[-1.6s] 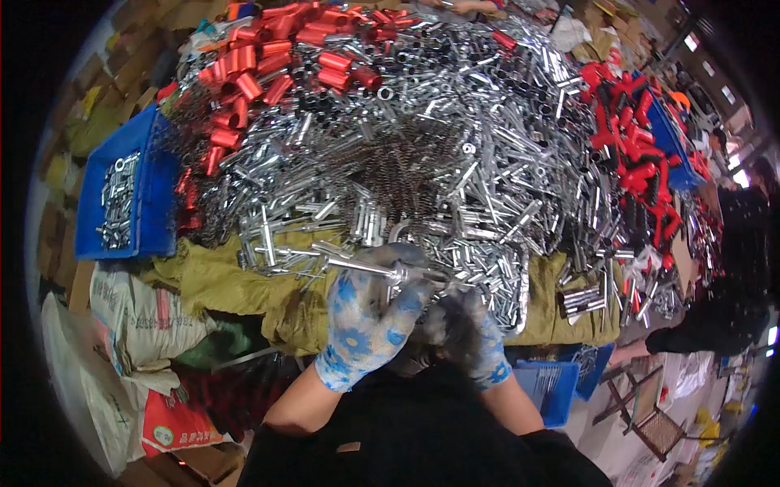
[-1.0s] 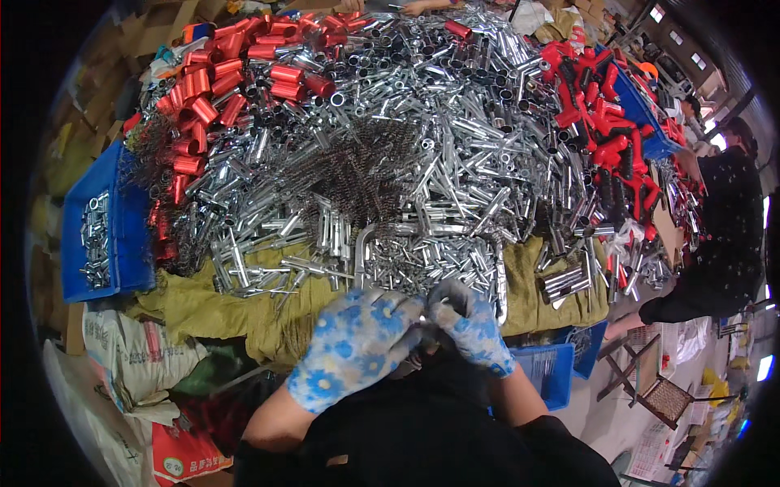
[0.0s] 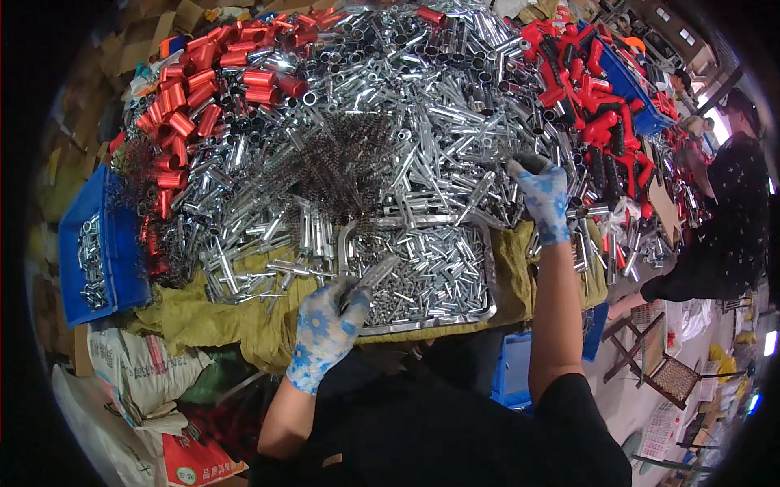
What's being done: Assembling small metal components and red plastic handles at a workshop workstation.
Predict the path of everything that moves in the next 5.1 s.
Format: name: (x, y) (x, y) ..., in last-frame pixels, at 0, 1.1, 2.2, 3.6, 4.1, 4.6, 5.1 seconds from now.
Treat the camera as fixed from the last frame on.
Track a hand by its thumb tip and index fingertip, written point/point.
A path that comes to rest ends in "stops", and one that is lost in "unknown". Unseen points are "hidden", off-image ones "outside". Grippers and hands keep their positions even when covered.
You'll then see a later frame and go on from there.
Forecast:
stepped steel inner cylinder: (373, 276) (422, 353) hidden (406, 301) (383, 312) (388, 314) (398, 308)
thin steel rod: hidden hidden hidden (445, 312) (488, 281) (459, 291) (454, 287)
left hand: (365, 295)/(360, 290) (415, 371)/(414, 341) (369, 303)/(339, 270) (422, 330)/(413, 318) (378, 330)/(371, 317) (385, 332)/(377, 318) (394, 327)/(385, 312)
right hand: (511, 163)/(516, 157) (455, 368)/(443, 345) (536, 348)/(534, 349) (467, 299)/(458, 295) (534, 263)/(528, 261) (509, 263)/(504, 259) (476, 272)/(471, 274)

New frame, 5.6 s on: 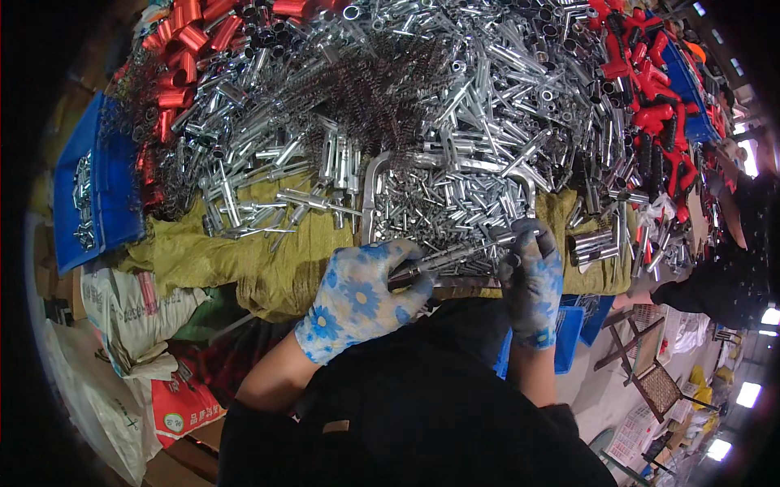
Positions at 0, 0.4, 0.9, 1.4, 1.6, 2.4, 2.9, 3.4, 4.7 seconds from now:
stepped steel inner cylinder: (433, 261) (438, 261) (437, 258) (437, 257) (438, 257) (455, 251) (459, 235) (448, 248) (453, 253)
left hand: (425, 279)/(416, 257) (428, 277)/(420, 256) (431, 278)/(419, 254) (432, 278)/(421, 254) (430, 279)/(420, 255) (440, 274)/(435, 254) (450, 248)/(440, 238) (461, 264)/(447, 246) (454, 261)/(446, 249)
right hand: (527, 230)/(515, 226) (531, 228)/(521, 223) (534, 225)/(527, 219) (536, 222)/(525, 218) (546, 220)/(535, 216) (509, 227)/(487, 220) (515, 214)/(492, 208) (452, 6)/outside outside

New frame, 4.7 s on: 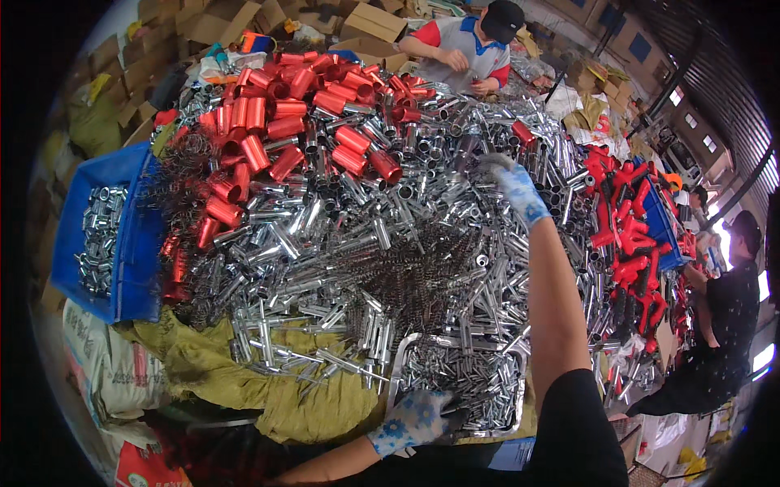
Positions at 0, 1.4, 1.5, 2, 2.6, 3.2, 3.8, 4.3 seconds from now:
stepped steel inner cylinder: (453, 408) (463, 438) (450, 443) hidden hidden hidden hidden hidden
slotted chrome outer tube: (468, 149) (512, 417) (494, 426) (447, 426) (440, 402) (448, 406) (452, 405) (456, 409)
left hand: (455, 415)/(446, 403) (452, 447)/(447, 435) (452, 447)/(456, 436) (438, 444)/(436, 423) (434, 423)/(427, 399) (443, 429)/(433, 404) stops
right hand: (488, 173)/(483, 160) (537, 412)/(535, 399) (519, 420)/(515, 408) (488, 418)/(486, 398) (477, 411)/(479, 404) (509, 394)/(514, 386) (456, 430)/(461, 419) (484, 415)/(490, 406)

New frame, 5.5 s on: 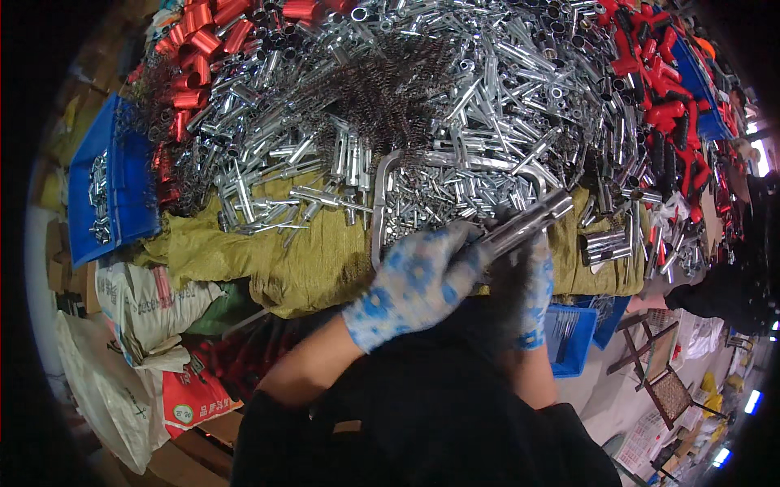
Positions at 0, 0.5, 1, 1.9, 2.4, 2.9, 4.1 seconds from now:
slotted chrome outer tube: (518, 229) (499, 258) (486, 261) (479, 243) (505, 265) (497, 263) (538, 248)
left hand: (461, 262)/(464, 229) (437, 225)/(432, 212) (456, 226)/(451, 214) (457, 241)/(449, 223) (434, 229)/(432, 215) (463, 235)/(468, 225) (500, 262)/(481, 242)
right hand: (540, 228)/(514, 211) (523, 246)/(509, 218) (504, 244)/(489, 220) (476, 266)/(491, 220) (531, 238)/(489, 222) (520, 239)/(479, 228) (561, 237)/(518, 230)

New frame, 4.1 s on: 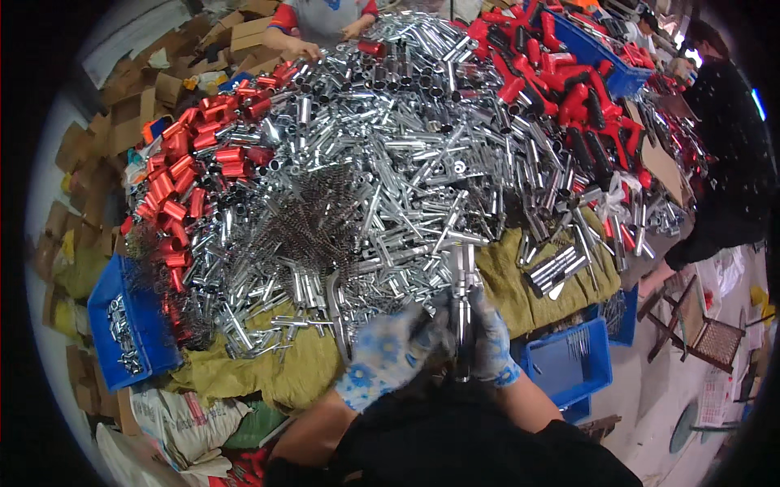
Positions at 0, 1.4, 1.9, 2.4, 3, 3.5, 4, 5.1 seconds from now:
slotted chrome outer tube: (463, 310) (428, 349) (406, 358) (400, 353) (404, 360) hidden hidden hidden
red metal sleeve: (229, 155) (324, 266) (354, 324) (350, 326) (302, 318) (394, 381) (445, 314) (413, 327)
left hand: (437, 333)/(421, 320) (293, 249)/(303, 234) (336, 311)/(337, 296) (324, 309)/(336, 298) (319, 320)/(309, 294) (387, 362)/(380, 351) (377, 304)/(379, 278) (359, 318)/(372, 274)
right hand: (478, 294)/(443, 302) (429, 323)/(411, 325) (406, 359)/(399, 358) (401, 367)/(396, 358) (407, 371)/(401, 358) (400, 392)/(383, 381) (444, 322)/(438, 323) (405, 335)/(407, 332)

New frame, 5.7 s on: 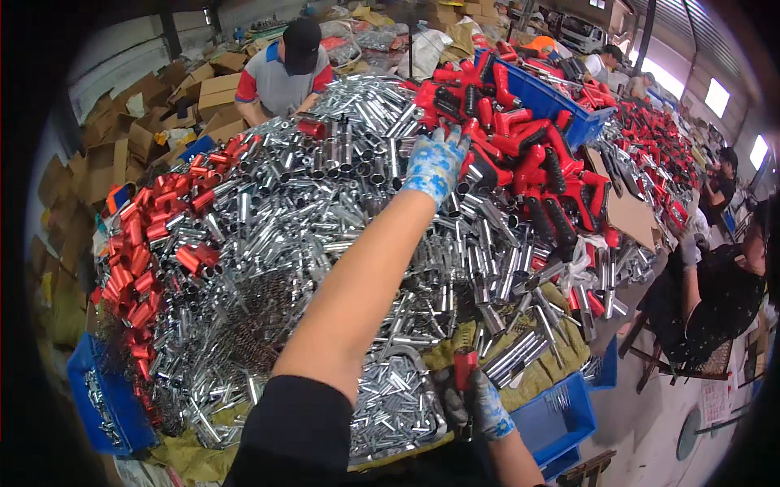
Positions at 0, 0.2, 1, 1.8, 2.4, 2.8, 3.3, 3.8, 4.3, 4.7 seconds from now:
slotted chrome outer tube: (464, 408) (466, 408) hidden hidden hidden hidden outside outside outside outside
red metal sleeve: (464, 369) (461, 374) (408, 424) (361, 460) (351, 447) (338, 452) (335, 459) (348, 485) (349, 432) (339, 452)
red and black plastic handle: hidden hidden (331, 385) (307, 415) (301, 411) (287, 406) (277, 412) outside (275, 378) (277, 387)
left hand: (446, 165)/(464, 138) (453, 159)/(464, 147) (350, 411)/(323, 372) (327, 432)/(297, 402) (314, 420)/(290, 408) (301, 410)/(287, 395) (302, 419)/(281, 408) (176, 466)/(230, 448) (271, 394)/(273, 339) (258, 415)/(291, 353)
right hand: (481, 372)/(441, 380) (480, 370)/(440, 382) (395, 440)/(400, 414) (350, 474)/(357, 462) (344, 465)/(352, 448) (334, 465)/(339, 461) (340, 470)/(334, 468) (364, 484)/outside (333, 452)/(341, 429) (330, 486)/(331, 457)

